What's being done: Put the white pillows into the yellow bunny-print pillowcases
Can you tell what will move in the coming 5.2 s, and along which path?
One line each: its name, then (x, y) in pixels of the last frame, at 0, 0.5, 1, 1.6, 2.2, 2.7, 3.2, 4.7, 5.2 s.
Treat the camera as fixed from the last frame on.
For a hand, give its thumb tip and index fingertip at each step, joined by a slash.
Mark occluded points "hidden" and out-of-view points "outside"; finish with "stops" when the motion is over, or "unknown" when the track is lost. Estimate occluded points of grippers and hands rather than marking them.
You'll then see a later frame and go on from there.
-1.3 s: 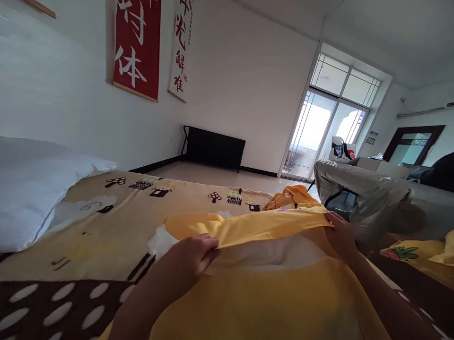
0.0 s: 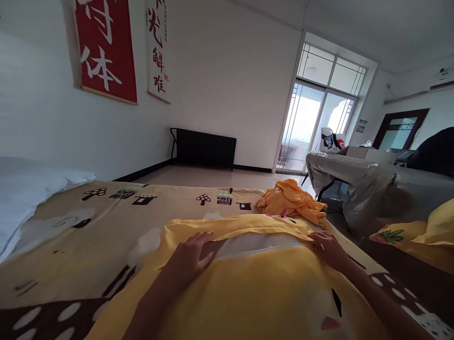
pillow in yellow bunny-print pillowcase: (252, 281) (232, 289) (234, 302) (241, 306) (265, 282) (271, 256) (263, 257) (265, 254) (266, 253)
left hand: (212, 250)/(216, 233) (189, 246)/(185, 256) (180, 238)/(172, 252) (183, 245)/(177, 255) (200, 281)/(191, 286) (302, 255)/(304, 264) (314, 242)/(312, 244) (314, 233)/(311, 235) (314, 236)/(313, 241)
right hand: (315, 241)/(307, 238) (261, 262)/(260, 261) (207, 280)/(205, 274) (195, 284)/(185, 277) (315, 226)/(310, 227) (313, 238)/(314, 239) (316, 237)/(315, 241) (317, 232)/(316, 237) (318, 232)/(318, 236)

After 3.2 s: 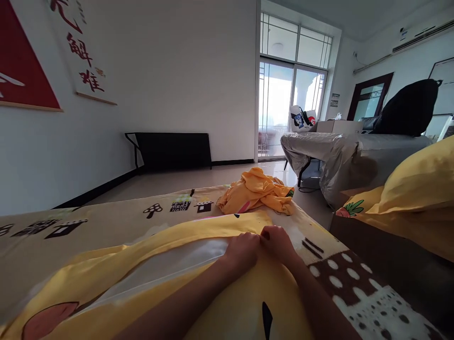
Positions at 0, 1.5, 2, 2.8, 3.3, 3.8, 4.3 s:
pillow in yellow bunny-print pillowcase: (181, 288) (181, 284) (181, 283) (182, 285) (182, 285) (188, 288) (189, 293)
left hand: (254, 248)/(256, 248) (257, 235)/(256, 237) (256, 239)/(255, 246) (255, 238)/(257, 240) (256, 237)/(257, 238) (250, 240)/(251, 237) (248, 240)/(250, 242)
right hand: (262, 238)/(262, 243) (262, 233)/(261, 239) (263, 232)/(262, 238) (266, 237)/(261, 242) (265, 238)/(263, 243) (267, 237)/(266, 238) (259, 238)/(253, 239)

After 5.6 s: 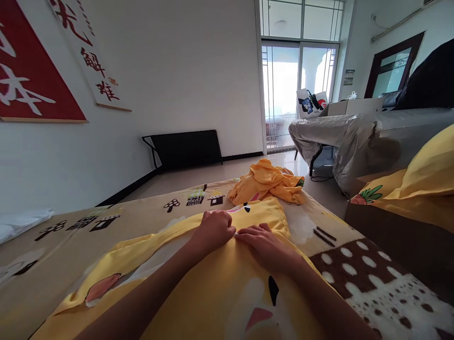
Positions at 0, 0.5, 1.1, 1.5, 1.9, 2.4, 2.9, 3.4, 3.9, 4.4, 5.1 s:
pillow in yellow bunny-print pillowcase: (207, 276) (207, 276) (203, 283) (197, 286) (167, 314) outside outside (165, 336) (172, 333) (177, 332) (184, 329)
left hand: (230, 227)/(225, 236) (214, 226)/(207, 234) (190, 233)/(183, 244) (148, 246)/(144, 258) (117, 273)/(124, 280) (108, 288)/(118, 291) (82, 309)/(80, 321) (81, 309)/(63, 331) (57, 316)/(65, 324) (58, 316)/(48, 335) (84, 312)/(81, 323)
right hand: (248, 244)/(231, 241) (250, 246)/(233, 243) (249, 248)/(232, 245) (248, 247)/(232, 244) (234, 256)/(222, 253) (128, 282)/(130, 283) (127, 290)/(125, 295) outside/(82, 333) outside/(84, 334) outside/(87, 334) outside/(99, 333)

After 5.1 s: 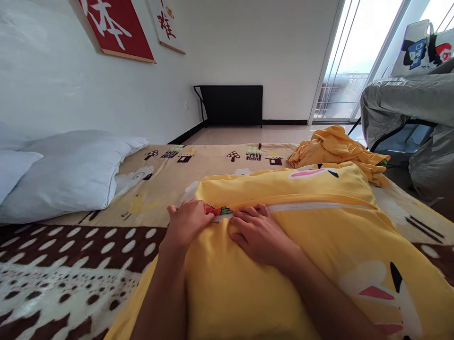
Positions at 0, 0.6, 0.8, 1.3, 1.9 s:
pillow in yellow bunny-print pillowcase: (291, 249) (290, 249) (290, 250) (285, 245) (275, 253)
left hand: (209, 212)/(207, 218) (206, 218)/(207, 222) (208, 217)/(207, 216) (217, 219)/(214, 219) (213, 227)/(211, 228)
right hand: (232, 235)/(232, 230) (232, 236)/(232, 230) (233, 236)/(232, 230) (281, 202)/(270, 182) (366, 210)/(367, 217)

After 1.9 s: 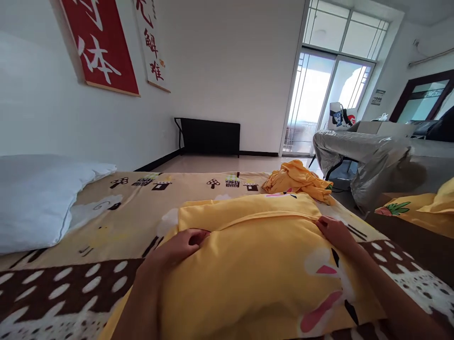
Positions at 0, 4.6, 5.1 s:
pillow in yellow bunny-print pillowcase: (255, 264) (276, 210) (276, 210)
left hand: (202, 245)/(199, 247) (239, 185)/(238, 186) (236, 209)/(237, 208)
right hand: (318, 221)/(320, 227) (271, 189)/(270, 189) (276, 203)/(273, 205)

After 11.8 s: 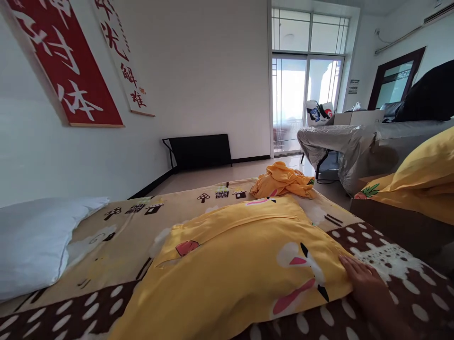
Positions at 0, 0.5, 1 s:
pillow in yellow bunny-print pillowcase: (238, 263) (209, 191) (239, 228)
right hand: (353, 277)/(336, 260) (347, 129)/(343, 128) (319, 146)/(317, 147)

